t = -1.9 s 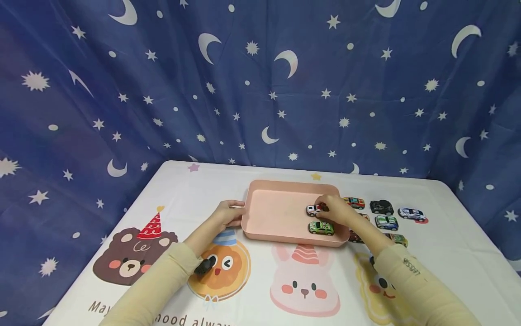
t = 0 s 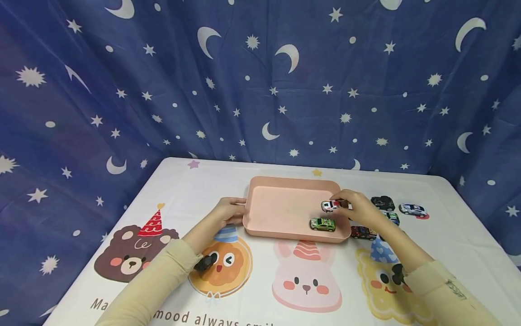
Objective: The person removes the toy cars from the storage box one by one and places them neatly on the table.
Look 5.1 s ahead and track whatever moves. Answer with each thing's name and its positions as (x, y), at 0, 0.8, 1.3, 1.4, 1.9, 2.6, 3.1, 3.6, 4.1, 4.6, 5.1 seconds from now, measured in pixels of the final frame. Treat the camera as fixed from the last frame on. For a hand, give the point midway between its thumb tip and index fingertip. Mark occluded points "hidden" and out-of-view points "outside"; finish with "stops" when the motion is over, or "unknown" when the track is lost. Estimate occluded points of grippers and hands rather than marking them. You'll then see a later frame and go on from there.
white and red toy car: (335, 206) (356, 214) (382, 217) (386, 219) (407, 220) (420, 222) stops
right hand: (332, 205) (352, 212) (376, 216) (380, 218) (401, 221) (416, 224) (415, 223) (415, 221) (403, 215) (386, 214) (366, 213)

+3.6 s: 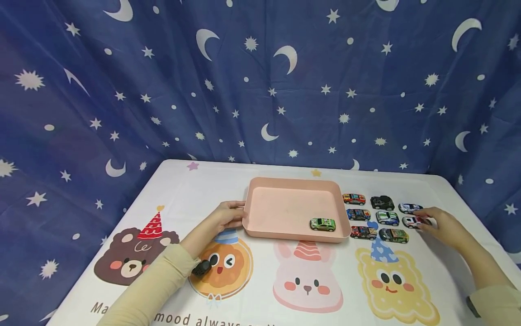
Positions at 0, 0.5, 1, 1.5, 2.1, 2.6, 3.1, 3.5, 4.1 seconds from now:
right hand: (415, 220) (403, 214) (385, 214) (366, 212) (344, 212) (329, 214) (320, 219) (318, 222) (318, 224)

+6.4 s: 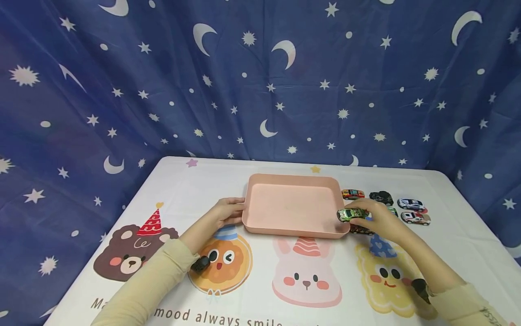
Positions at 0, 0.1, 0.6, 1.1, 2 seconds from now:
light green toy car: (352, 214) (357, 214) (380, 216) (402, 223) (428, 231)
right hand: (347, 215) (351, 214) (372, 216) (396, 224) (420, 232)

